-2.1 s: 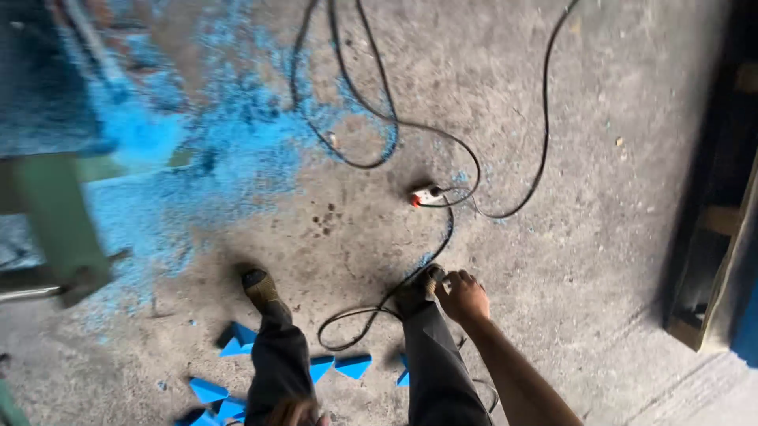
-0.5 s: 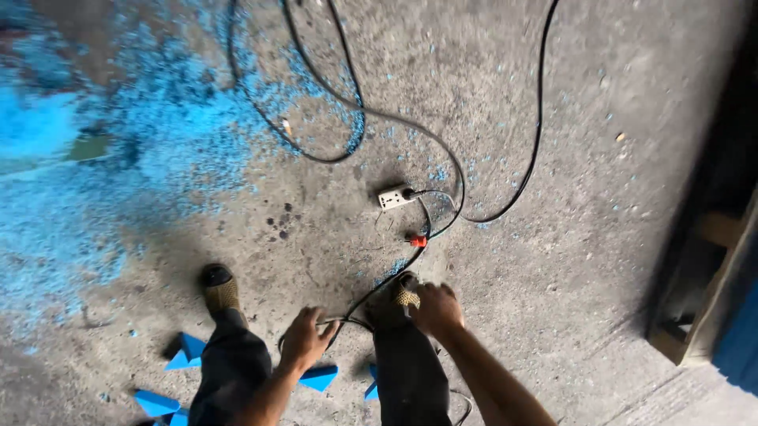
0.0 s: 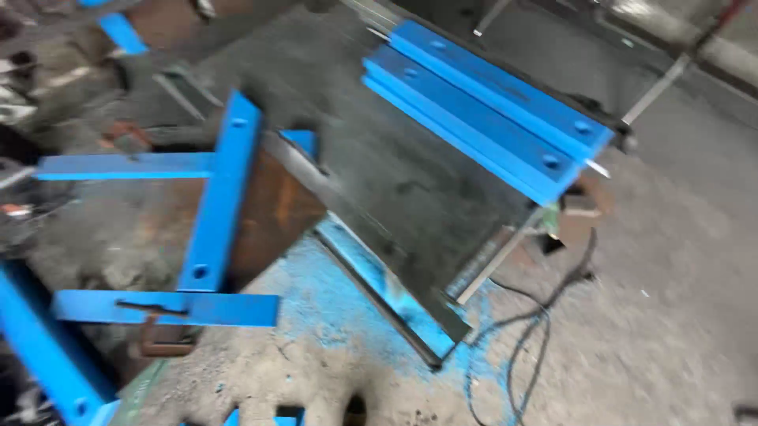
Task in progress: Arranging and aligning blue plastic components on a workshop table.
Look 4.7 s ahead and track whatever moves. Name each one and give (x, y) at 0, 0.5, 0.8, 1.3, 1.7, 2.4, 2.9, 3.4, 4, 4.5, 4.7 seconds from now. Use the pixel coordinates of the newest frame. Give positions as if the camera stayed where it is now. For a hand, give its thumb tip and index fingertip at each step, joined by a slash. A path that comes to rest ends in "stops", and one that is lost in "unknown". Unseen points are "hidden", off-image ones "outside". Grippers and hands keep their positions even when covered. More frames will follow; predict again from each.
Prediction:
blue plastic bar with mitred end: (221, 195) (221, 195) (221, 195) (198, 218) (198, 208) outside (10, 363) (10, 367) (11, 361) outside (2, 357)

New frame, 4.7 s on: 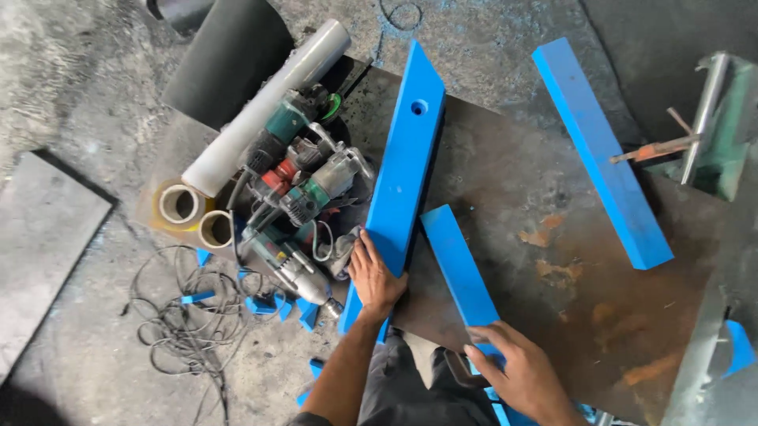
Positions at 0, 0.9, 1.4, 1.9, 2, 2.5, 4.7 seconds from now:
blue plastic bar with mitred end: (394, 189) (295, 141) stops
blue triangular plastic offcut: (739, 348) (739, 348) (739, 348) (723, 342) (725, 344) (681, 392) hidden
left hand: (403, 270)/(359, 229) (487, 296)/(474, 270) (590, 386)/(587, 358) (556, 382)/(551, 353) (560, 385)/(556, 355) (554, 409)/(554, 379) (526, 287)/(532, 291)
right hand: (469, 349)/(469, 326) outside (702, 336)/(701, 336) (689, 334)/(698, 328) (692, 335)/(697, 331) (627, 388)/(657, 375) outside

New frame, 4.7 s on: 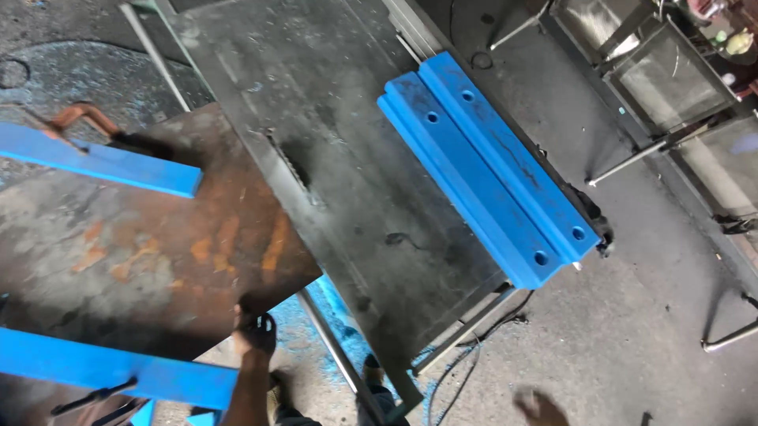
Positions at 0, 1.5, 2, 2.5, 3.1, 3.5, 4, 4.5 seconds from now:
blue plastic bar with square ends: (481, 182) (215, 185) (147, 191) (147, 196) (134, 190) (128, 185) (127, 191) (92, 184)
left hand: (235, 308)/(247, 304) (244, 361)/(264, 350) (191, 339)/(175, 337) (199, 324)/(159, 312) (185, 330)/(148, 313) (188, 334)/(150, 318) (148, 348)/(145, 329) (114, 400)/(153, 335)
right hand: (516, 379)/(525, 366) (270, 361)/(331, 323) (194, 381)/(252, 345) (184, 381)/(228, 341) (150, 378)/(193, 357) (146, 382)/(173, 358) (200, 347)/(211, 343) (182, 352)/(190, 351)

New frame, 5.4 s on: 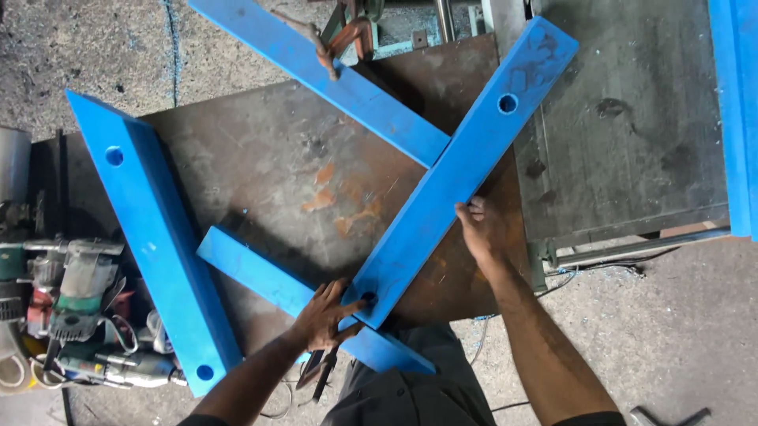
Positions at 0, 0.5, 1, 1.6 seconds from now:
left hand: (361, 330)/(367, 304) (348, 331)/(363, 306) (325, 339)/(370, 305) (336, 326)/(366, 302)
right hand: (454, 209)/(464, 208) (462, 195)/(477, 185) (466, 207)/(479, 197) (463, 215)/(475, 204)

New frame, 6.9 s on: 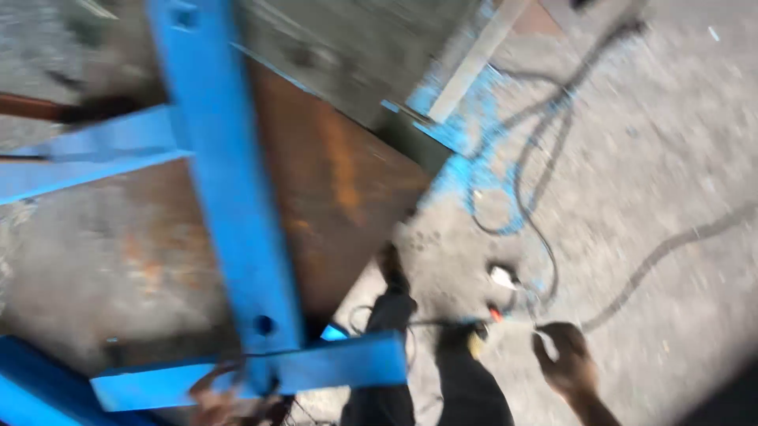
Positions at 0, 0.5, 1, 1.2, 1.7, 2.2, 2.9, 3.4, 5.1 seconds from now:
red electrical plug with cord: (494, 314) (494, 314) (496, 301) (490, 292) (507, 270) (511, 267) (512, 268) (516, 266) (458, 241)
right hand: (536, 336)/(540, 328) (534, 330)/(536, 329) (529, 285)/(533, 276) (523, 280)/(530, 273) (528, 259)/(533, 264) stops

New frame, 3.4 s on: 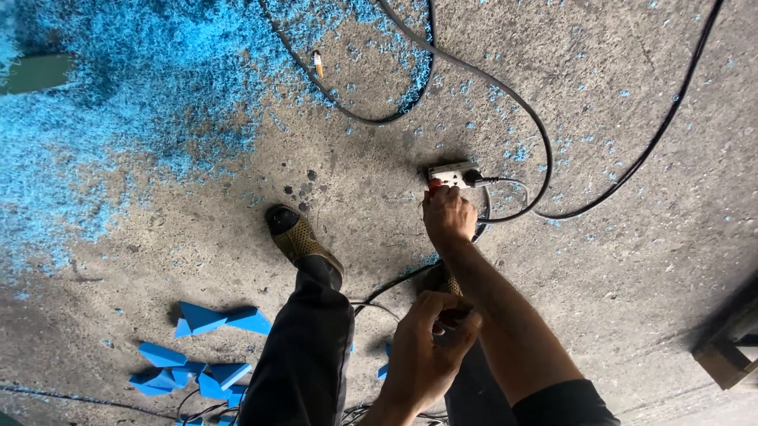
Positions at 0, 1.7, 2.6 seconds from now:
red electrical plug with cord: (435, 185) (328, 210) (328, 210)

